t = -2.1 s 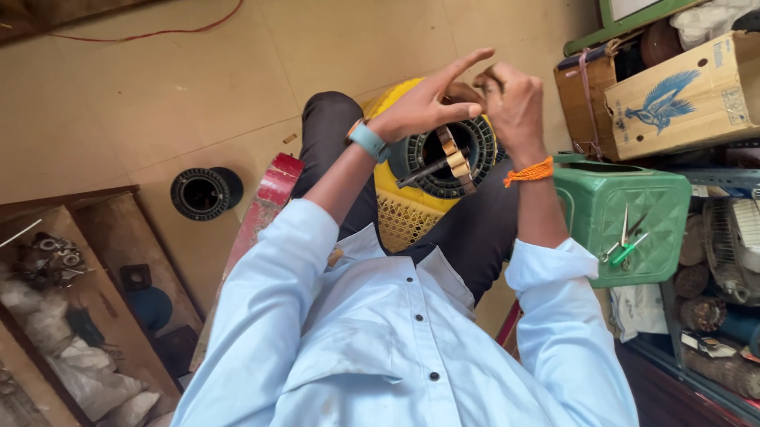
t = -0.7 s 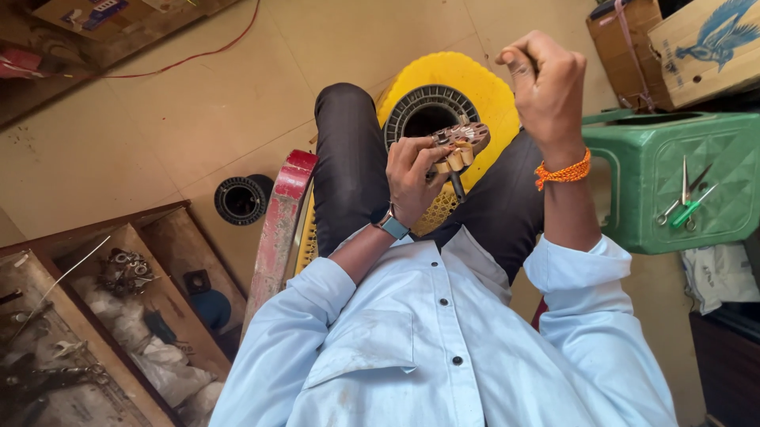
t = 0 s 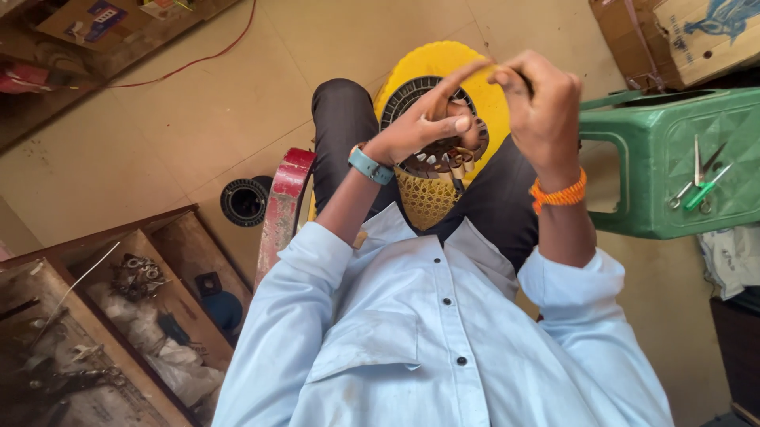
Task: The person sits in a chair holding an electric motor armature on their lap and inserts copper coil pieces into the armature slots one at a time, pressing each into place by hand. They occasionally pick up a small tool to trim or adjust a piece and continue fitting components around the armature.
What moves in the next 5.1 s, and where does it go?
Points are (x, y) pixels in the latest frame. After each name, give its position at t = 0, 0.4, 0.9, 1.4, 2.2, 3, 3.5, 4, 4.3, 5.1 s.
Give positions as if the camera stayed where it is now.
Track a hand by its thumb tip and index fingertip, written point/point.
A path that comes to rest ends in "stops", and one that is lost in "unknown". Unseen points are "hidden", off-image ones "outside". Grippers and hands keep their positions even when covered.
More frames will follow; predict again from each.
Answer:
round slotted motor armature: (449, 151) (451, 145) (456, 146) (458, 150) (455, 144) (450, 144) (453, 144) (460, 140) stops
left hand: (464, 126)/(482, 70) (445, 126)/(453, 127) (458, 153)/(462, 144) (431, 169)/(432, 131) (451, 173)/(432, 148) (429, 181)/(440, 150) (442, 178)/(431, 143) (451, 168)/(470, 137) (448, 167)/(470, 138) (446, 166)/(460, 140)
right hand: (501, 66)/(502, 74) (451, 205)/(446, 212) (458, 226)/(452, 232) (457, 203)/(449, 211) (452, 205)/(447, 212) (486, 202)/(491, 179) (456, 177)/(459, 167) (473, 183)/(472, 177) (497, 191)/(496, 190) (474, 132)/(477, 124)

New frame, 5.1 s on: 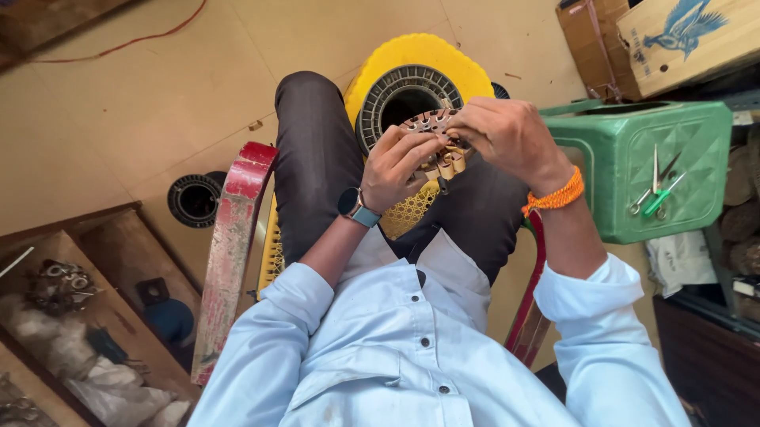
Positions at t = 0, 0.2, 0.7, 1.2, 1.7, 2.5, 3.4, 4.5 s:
round slotted motor armature: (437, 138) (439, 139) (440, 139) (440, 140) (441, 136) (442, 140) (442, 138) (433, 155)
left hand: (422, 167)/(439, 140) (431, 169)/(434, 145) (435, 136)/(414, 59) (429, 133)/(431, 68) (432, 160)/(451, 152) (421, 147)/(436, 134) (428, 152)/(429, 137) (441, 191)/(437, 146)
right hand: (455, 131)/(458, 123) (443, 116)/(445, 108) (434, 112)/(447, 103) (465, 181)/(472, 177) (441, 176)/(444, 175) (433, 201)/(434, 202) (446, 189)/(444, 195) (444, 202)/(445, 200)

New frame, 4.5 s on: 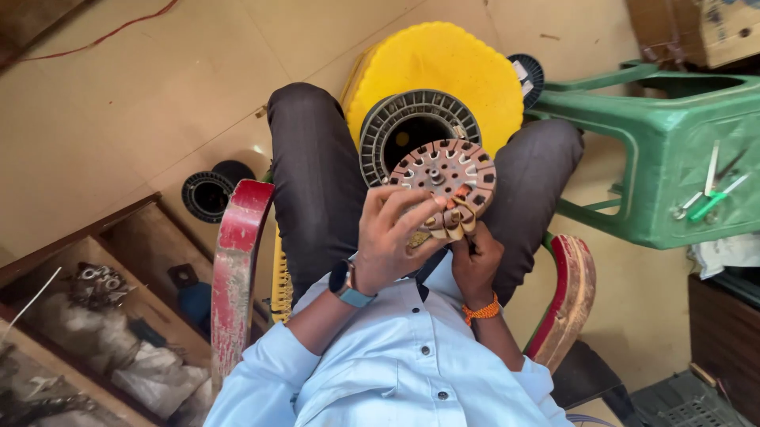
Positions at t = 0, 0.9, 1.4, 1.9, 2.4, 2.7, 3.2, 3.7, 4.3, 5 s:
round slotted motor armature: (443, 184) (436, 197) (432, 204) (433, 198) (431, 193) (427, 196) (425, 196) (424, 196) (429, 193) (429, 189)
left hand: (450, 235)/(444, 197) (438, 204)/(439, 186) (432, 223)/(428, 195) (432, 203)/(437, 178) (474, 263)/(459, 198) (456, 232)/(465, 210) (452, 228)/(445, 211) (457, 231)/(446, 215) (427, 213)/(449, 200) (481, 262)/(452, 213)
right hand: (457, 227)/(458, 223) (447, 237)/(448, 239) (445, 242)/(447, 240) (447, 241)/(446, 241) (445, 239)/(447, 243) (444, 237)/(446, 240) (441, 239)/(443, 241) (441, 239)/(443, 243) (444, 232)/(443, 236) (441, 232)/(441, 237)

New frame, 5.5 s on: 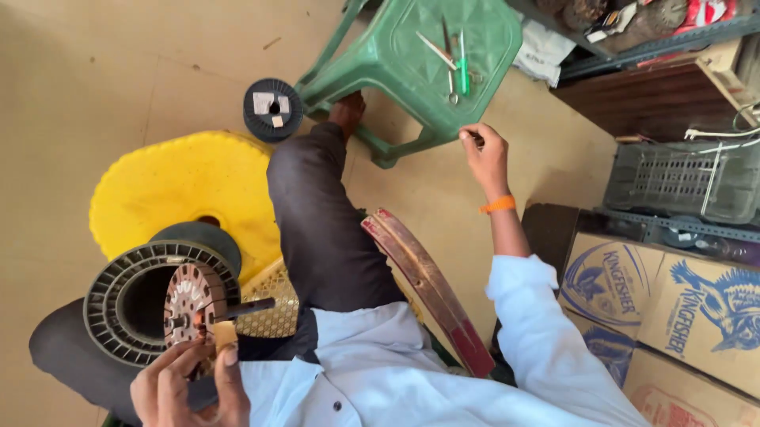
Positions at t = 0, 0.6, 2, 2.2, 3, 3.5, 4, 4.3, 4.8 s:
round slotted motor armature: (196, 311) (181, 302) (194, 316) (195, 313) (196, 320) (190, 344) (184, 341) (180, 335) (204, 308)
metal scissors: (449, 63) (442, 57) (470, 147) (433, 273) (344, 259) (440, 87) (422, 90) stops
tan insulation paper piece: (224, 334) (192, 330) (238, 311) (243, 306) (245, 318) (238, 341) (236, 332) (252, 304) (266, 318)
left hand: (226, 347)/(205, 351) (203, 325)/(189, 329) (248, 329)/(236, 319) (250, 326)/(241, 319) (247, 326)/(247, 316) (232, 362)/(208, 358) (241, 344)/(215, 352) (242, 340)/(220, 347) (248, 341)/(223, 346)
right hand: (452, 114)/(454, 112) (452, 54)/(468, 44) (463, 180)/(460, 164) (446, 317)/(418, 290) (383, 298)/(374, 297) (421, 113)/(424, 105) (357, 254)/(344, 253) (289, 275)/(281, 282) (280, 290)/(293, 307)

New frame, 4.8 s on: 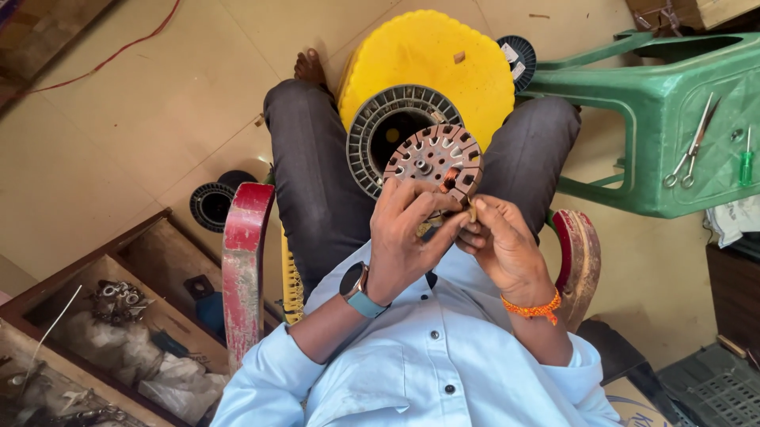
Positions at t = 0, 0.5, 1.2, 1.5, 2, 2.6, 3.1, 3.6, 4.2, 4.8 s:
tan insulation paper piece: (470, 212) (470, 206) (469, 202) (466, 204) (464, 202) (463, 204) (463, 204) (455, 207) (458, 203) (461, 201)
left hand: (462, 216)/(452, 204) (463, 214)/(452, 204) (461, 215)/(449, 201) (458, 223)/(454, 200) (448, 206)/(446, 188) (444, 200)/(460, 182) (428, 200)/(455, 179) (464, 227)/(463, 182) (466, 222)/(451, 185) (459, 203)/(447, 189)
right hand: (481, 202)/(474, 223) (497, 195)/(470, 200) (478, 200)/(485, 193) (484, 199)/(480, 194) (472, 205)/(478, 197) (473, 207)/(476, 200) (463, 208)/(478, 199) (465, 204)/(469, 204) (472, 199)/(462, 200) (470, 198)/(458, 206)

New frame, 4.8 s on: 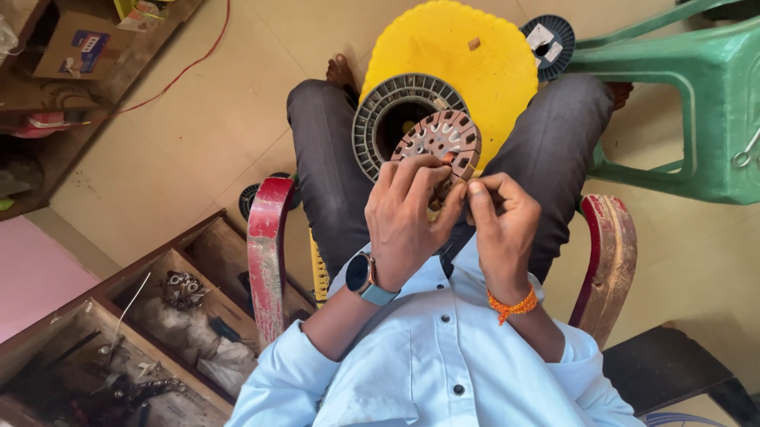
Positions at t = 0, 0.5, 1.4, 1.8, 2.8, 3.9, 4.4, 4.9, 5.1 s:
tan insulation paper piece: (462, 185) (450, 180) (449, 178) (454, 178) (447, 182) (452, 169) (443, 175) stops
left hand: (458, 187)/(442, 172) (440, 201)/(430, 163) (437, 207)/(425, 168) (450, 186)/(449, 165) (449, 181)/(443, 167) (421, 192)/(425, 166) (432, 195)/(417, 159) (429, 190)/(421, 147) (431, 196)/(404, 140)
right hand: (474, 183)/(464, 192) (461, 173)/(452, 180) (452, 190)/(453, 184) (465, 181)/(452, 186) (449, 180)/(446, 182) (518, 204)/(506, 197) (514, 207)/(505, 201) (503, 205)/(497, 197) (473, 179)/(483, 155)

